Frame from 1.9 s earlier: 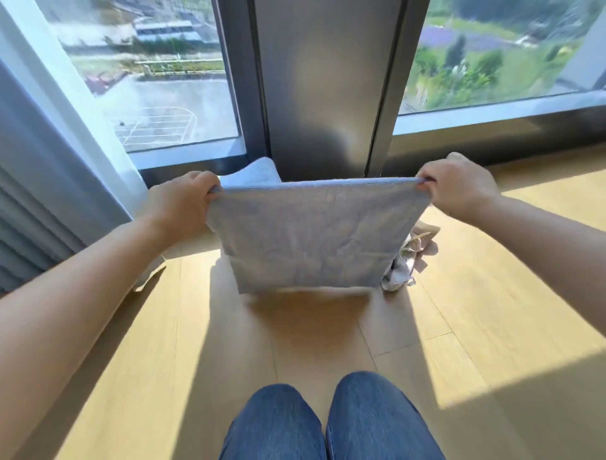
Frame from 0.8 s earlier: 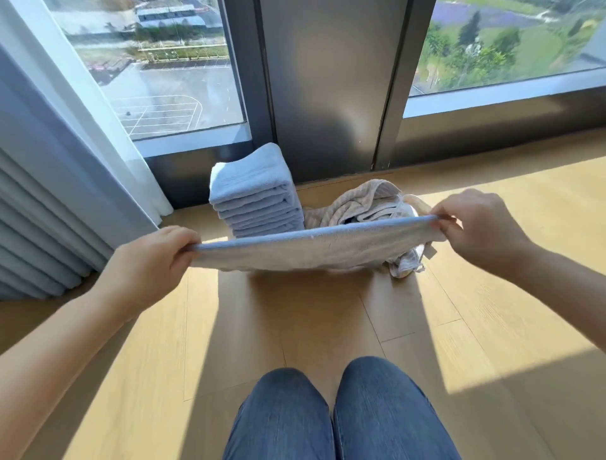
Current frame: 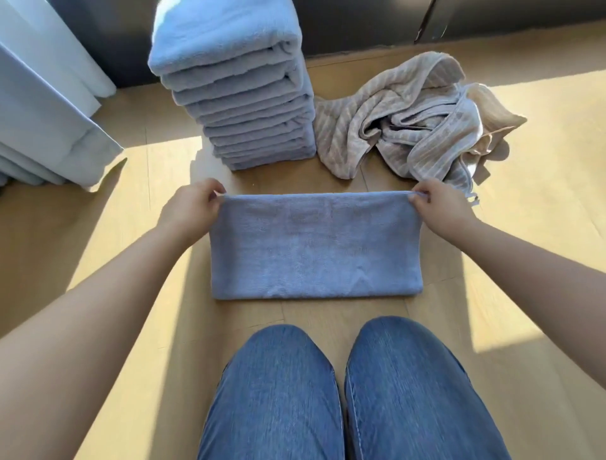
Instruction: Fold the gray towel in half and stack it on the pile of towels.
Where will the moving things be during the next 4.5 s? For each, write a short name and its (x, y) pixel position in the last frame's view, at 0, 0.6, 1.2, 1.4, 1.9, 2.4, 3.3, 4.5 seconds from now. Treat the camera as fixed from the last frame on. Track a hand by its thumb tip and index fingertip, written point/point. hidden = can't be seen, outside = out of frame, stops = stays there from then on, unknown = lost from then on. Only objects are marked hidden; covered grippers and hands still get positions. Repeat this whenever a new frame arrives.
gray towel: (316, 247) (313, 245) (311, 247) (313, 247) (312, 245) (318, 247) (330, 256) (318, 252)
left hand: (217, 191)/(219, 185) (301, 224)/(289, 199) (271, 232)/(255, 202) (247, 230)/(234, 203) (374, 248)/(394, 236) (417, 281)/(417, 279) (277, 284)/(281, 282) (296, 238)/(276, 214)
right hand: (409, 191)/(411, 191) (327, 220)/(332, 191) (335, 237)/(345, 206) (372, 237)/(386, 207) (397, 203)/(405, 193) (403, 216)/(426, 209) (294, 186)/(299, 178) (335, 245)/(348, 211)

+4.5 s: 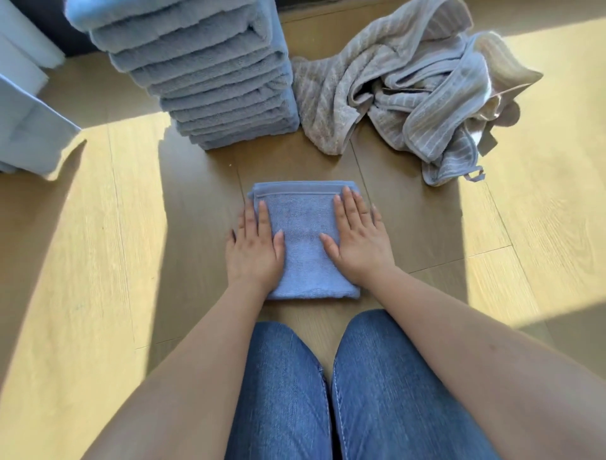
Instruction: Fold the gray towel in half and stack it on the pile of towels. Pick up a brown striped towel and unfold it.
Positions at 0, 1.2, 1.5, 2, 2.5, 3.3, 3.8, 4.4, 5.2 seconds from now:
gray towel: (306, 240) outside outside outside outside outside stops
brown striped towel: (459, 109) (459, 109) (459, 109) (459, 109) (459, 109) (492, 83) (481, 99) (487, 128) hidden
left hand: (280, 227)/(257, 199) outside outside outside outside (348, 122)/(330, 101) (349, 134)/(350, 114) (345, 165)/(349, 169) outside
right hand: (322, 233)/(337, 193) outside outside outside outside (427, 111)/(432, 84) (437, 143)/(430, 133) (417, 152)/(407, 146) outside

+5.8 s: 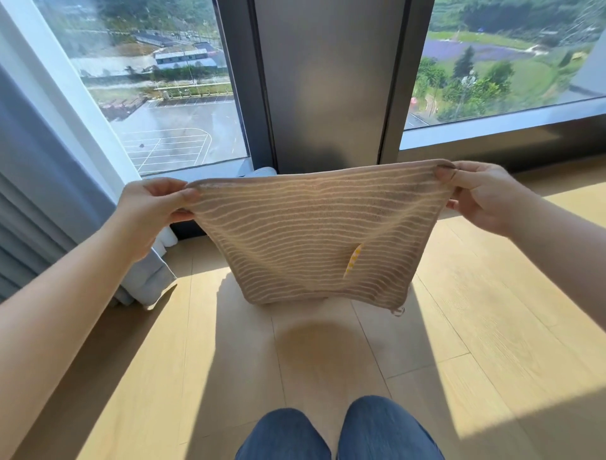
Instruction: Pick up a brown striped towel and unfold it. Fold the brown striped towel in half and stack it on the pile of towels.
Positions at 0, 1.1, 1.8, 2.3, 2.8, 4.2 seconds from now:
brown striped towel: (322, 232) (321, 325) (321, 334) (327, 345) (327, 341) (322, 342)
left hand: (197, 191)/(201, 189) (245, 300)/(246, 303) (255, 367)/(252, 373) (255, 382)/(248, 384) (251, 373)/(241, 384) (296, 341)/(283, 317)
right hand: (437, 168)/(430, 170) (393, 293)/(391, 300) (398, 336)/(404, 337) (411, 348)/(415, 353) (396, 309)/(397, 317) (335, 343)/(341, 324)

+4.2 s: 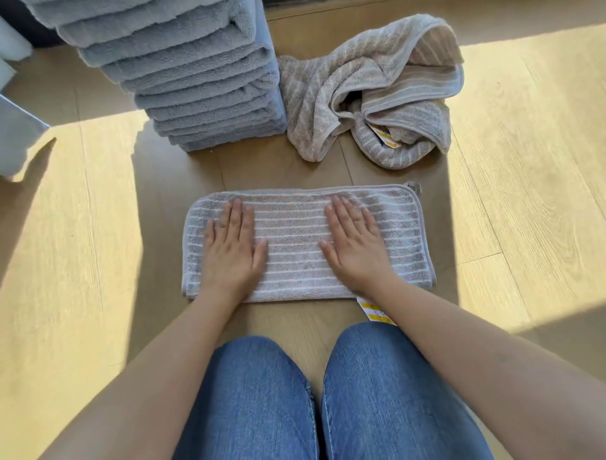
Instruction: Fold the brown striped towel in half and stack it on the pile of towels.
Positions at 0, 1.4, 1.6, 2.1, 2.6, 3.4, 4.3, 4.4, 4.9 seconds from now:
brown striped towel: (305, 244) (323, 250) (349, 243) (310, 250) (290, 248) (292, 246) (296, 256) (288, 228) hidden
left hand: (264, 239)/(244, 200) (451, 309)/(449, 304) (432, 306)/(444, 303) (272, 286)/(273, 289) (236, 298)/(226, 307) (282, 234)/(259, 196) (246, 255)/(251, 220) (232, 229)/(251, 213) unknown
right hand: (322, 239)/(331, 208) (429, 203)/(438, 204) (457, 167)/(468, 169) (287, 164)/(295, 142) (240, 190)/(238, 173) (301, 238)/(307, 196) (349, 237)/(340, 197) (350, 206)/(339, 160) outside

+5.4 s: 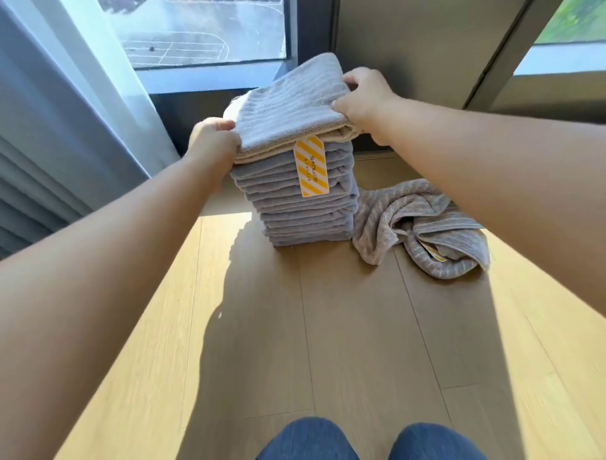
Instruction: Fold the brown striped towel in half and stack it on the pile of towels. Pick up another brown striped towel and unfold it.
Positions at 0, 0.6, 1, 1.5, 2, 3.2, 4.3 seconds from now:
brown striped towel: (289, 109) (299, 116) stops
brown striped towel: (388, 211) (388, 211) (388, 211) (393, 208) (403, 219) (436, 237) (396, 204)
left hand: (237, 142)/(238, 124) (256, 91)/(260, 64) (397, 206)/(391, 185) (385, 254)/(367, 244) (348, 247)/(357, 246) (363, 207)/(368, 192) (199, 79)/(199, 93)
right hand: (334, 101)/(336, 83) (382, 83)/(381, 71) (443, 164)/(441, 147) (410, 237)/(403, 233) (453, 220)/(441, 210) (542, 109)/(533, 126) outside

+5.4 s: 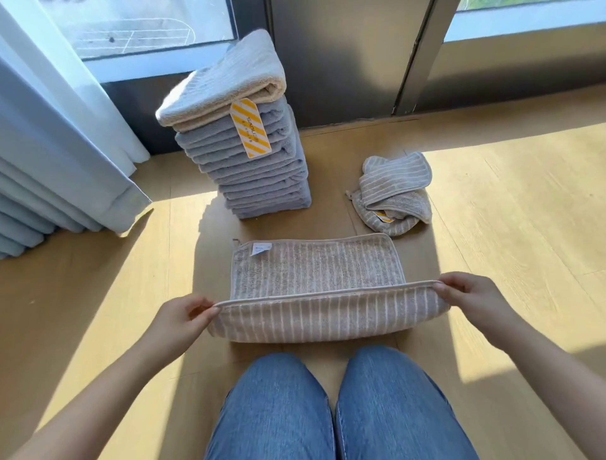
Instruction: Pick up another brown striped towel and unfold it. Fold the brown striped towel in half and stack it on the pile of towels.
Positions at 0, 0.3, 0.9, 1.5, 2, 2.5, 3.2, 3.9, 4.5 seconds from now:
brown striped towel: (320, 296) (322, 287) (318, 277) (317, 278) (317, 276) (316, 279) (311, 281) (332, 277) (305, 282)
left hand: (217, 307)/(219, 316) (225, 261)/(227, 265) (236, 236)/(235, 240) (256, 238)/(249, 221) (315, 267)/(302, 241) (273, 267)/(259, 243) (405, 297)/(418, 285) (395, 297)/(400, 312) (272, 309)/(284, 304)
right hand: (429, 285)/(427, 288) (414, 251)/(410, 252) (393, 231)/(392, 236) (374, 241)/(381, 218) (317, 269)/(323, 244) (356, 269)/(366, 244) (385, 255)/(383, 252) (398, 224)/(407, 224) (285, 229)/(288, 225)

